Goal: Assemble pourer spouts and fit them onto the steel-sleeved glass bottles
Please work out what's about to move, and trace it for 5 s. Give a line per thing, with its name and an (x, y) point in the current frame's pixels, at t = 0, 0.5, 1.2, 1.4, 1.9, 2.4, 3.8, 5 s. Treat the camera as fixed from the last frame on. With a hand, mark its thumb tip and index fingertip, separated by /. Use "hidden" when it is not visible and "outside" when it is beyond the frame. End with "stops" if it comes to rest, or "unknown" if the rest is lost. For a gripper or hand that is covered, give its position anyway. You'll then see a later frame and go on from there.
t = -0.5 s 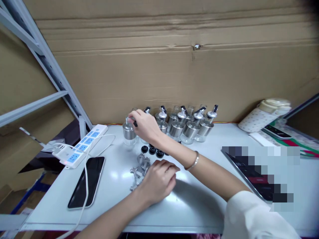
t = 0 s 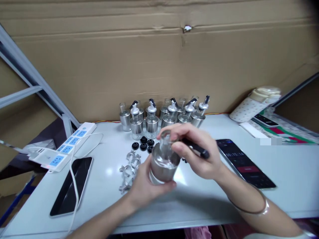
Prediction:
assembled silver pourer spout with black lever: (192, 146) (178, 130) (170, 135) (169, 135) (166, 136) (166, 139) (163, 138) (115, 116)
steel-sleeved glass bottle: (163, 163) (169, 181) (169, 182) (169, 181) (166, 179) (167, 181) (165, 175) (120, 130)
left hand: (176, 180)/(164, 156) (185, 196)/(174, 182) (184, 196)/(173, 178) (183, 193)/(172, 176) (180, 190)/(169, 173) (180, 190)/(170, 172) (176, 185)/(166, 169) (175, 192)/(177, 176)
right hand: (171, 141)/(171, 145) (171, 128)/(174, 121) (167, 133)/(167, 124) (169, 134)/(164, 122) (168, 134)/(161, 117) (168, 138)/(161, 121) (156, 144)/(154, 141) (111, 119)/(107, 121)

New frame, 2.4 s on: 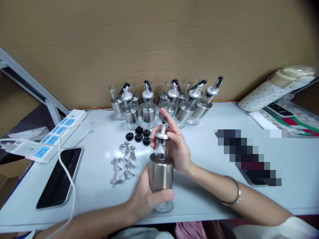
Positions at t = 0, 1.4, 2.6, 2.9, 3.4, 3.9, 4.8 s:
assembled silver pourer spout with black lever: (162, 132) (157, 132) (96, 103) (103, 102) (108, 98) stops
steel-sleeved glass bottle: (161, 174) (159, 170) (105, 120) (110, 121) (113, 120) stops
silver spout body: (124, 147) (124, 147) (124, 147) (124, 147) (124, 147) (124, 149) (156, 150)
left hand: (175, 189)/(164, 167) (171, 183)/(161, 164) (169, 187)/(172, 171) (169, 185)/(169, 170) (168, 184)/(169, 170) (167, 184)/(170, 171) (155, 157)/(163, 166)
right hand: (165, 131)/(157, 109) (148, 138)/(147, 134) (92, 107)/(87, 110) (100, 107)/(94, 108) (118, 112)/(98, 104) (122, 145)/(122, 142) (157, 147)/(154, 147)

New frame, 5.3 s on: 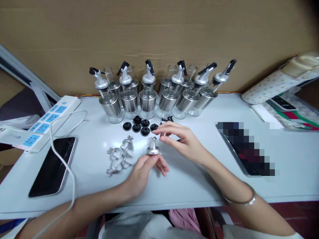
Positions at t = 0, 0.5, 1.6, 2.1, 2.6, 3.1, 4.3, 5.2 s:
silver spout body: (153, 147) (155, 147) (157, 149) (157, 152) (155, 154) (155, 153) (153, 144) (156, 147)
small black spout cap: hidden hidden hidden (162, 141) (163, 143) (163, 143) (160, 135) (161, 137)
left hand: (161, 152)/(164, 168) (163, 154)/(165, 167) (165, 157)/(166, 170) (162, 159)/(157, 176) (162, 159)/(161, 182) (160, 159)/(159, 182) (157, 150)/(156, 175) (162, 155)/(153, 179)
right hand: (159, 137)/(151, 136) (176, 130)/(174, 133) (163, 140)/(169, 140) (160, 141)/(163, 142) (162, 140)/(160, 143) (162, 139)/(163, 143) (163, 133)/(155, 132) (159, 140)/(157, 144)

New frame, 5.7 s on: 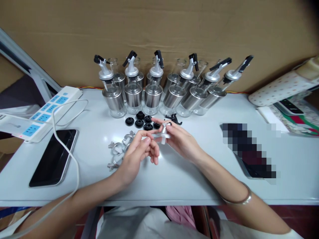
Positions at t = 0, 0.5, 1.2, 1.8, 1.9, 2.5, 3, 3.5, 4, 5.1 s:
silver spout body: (164, 133) (169, 138) (184, 133) (172, 134) (171, 134) (168, 136) (166, 139) (165, 140) (165, 139) (158, 137)
black ribbed stopper: (148, 127) (152, 128) (157, 135) (163, 140) (163, 140) (162, 142) (161, 145) (160, 145) (160, 145) (157, 142)
small black spout cap: (170, 131) (175, 128) (204, 130) hidden hidden hidden hidden hidden hidden hidden
left hand: (152, 136)/(151, 142) (153, 135)/(148, 132) (157, 141)/(150, 137) (158, 146)/(157, 143) (158, 146)/(158, 142) (156, 149)/(163, 127) (158, 149)/(171, 131) (157, 149)/(170, 136) (157, 150)/(169, 136) (154, 147)/(161, 133)
right hand: (164, 124)/(161, 132) (169, 130)/(164, 136) (194, 129)/(184, 128) (177, 128)/(172, 133) (176, 128)/(170, 133) (172, 130)/(167, 136) (169, 133)/(166, 138) (167, 134)/(164, 140) (164, 133)/(159, 137) (157, 148)/(162, 138)

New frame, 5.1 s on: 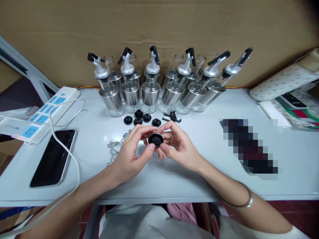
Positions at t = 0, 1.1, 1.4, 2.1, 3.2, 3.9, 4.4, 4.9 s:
silver spout body: (156, 135) (156, 141) (156, 141) (160, 136) (158, 136) (160, 140) stops
black ribbed stopper: (156, 140) (156, 147) (156, 147) (160, 144) (157, 146) (156, 151) (157, 151) (159, 149)
black spout lever: (166, 119) (166, 119) (166, 119) (166, 119) (167, 120) (169, 123) (162, 128) (163, 127)
left hand: (152, 145)/(159, 131) (151, 151)/(147, 155) (151, 151)/(147, 155) (158, 148)/(161, 134) (157, 149)/(164, 143) (155, 151)/(166, 150) (157, 151)/(167, 145) (160, 150)/(166, 141)
right hand: (155, 146)/(160, 136) (158, 154)/(165, 146) (158, 154)/(165, 146) (162, 149)/(167, 138) (172, 124)/(168, 121) (173, 126)/(171, 127) (166, 131)/(169, 134) (166, 134)/(168, 136)

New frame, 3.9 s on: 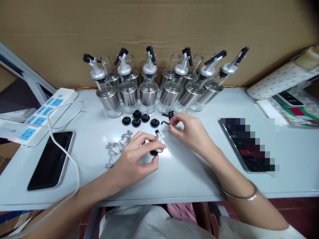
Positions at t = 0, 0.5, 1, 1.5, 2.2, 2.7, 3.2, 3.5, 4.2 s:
silver spout body: (159, 141) (158, 141) (158, 139) (157, 138) (152, 132) (151, 137) (150, 136) (151, 141) (153, 145)
black ribbed stopper: (155, 152) (156, 152) (157, 150) (156, 149) (152, 142) (151, 146) (151, 144) (152, 149) hidden
black spout lever: (167, 123) (159, 128) (160, 127) (159, 126) (153, 121) (151, 126) (150, 124) (149, 128) (150, 134)
left hand: (153, 151)/(164, 150) (155, 151)/(165, 146) (159, 151)/(164, 141) (158, 152)/(163, 141) (153, 144)/(156, 135) (153, 148)/(148, 140) (154, 149)/(144, 127) (154, 151)/(146, 142) (151, 151)/(153, 152)
right hand: (171, 126)/(169, 127) (164, 131)/(167, 134) (164, 135)/(166, 137) (165, 134)/(167, 138) (154, 148)/(156, 126) (155, 144)/(157, 137) (157, 142)/(158, 139) (151, 153)/(159, 139) (150, 152)/(149, 144)

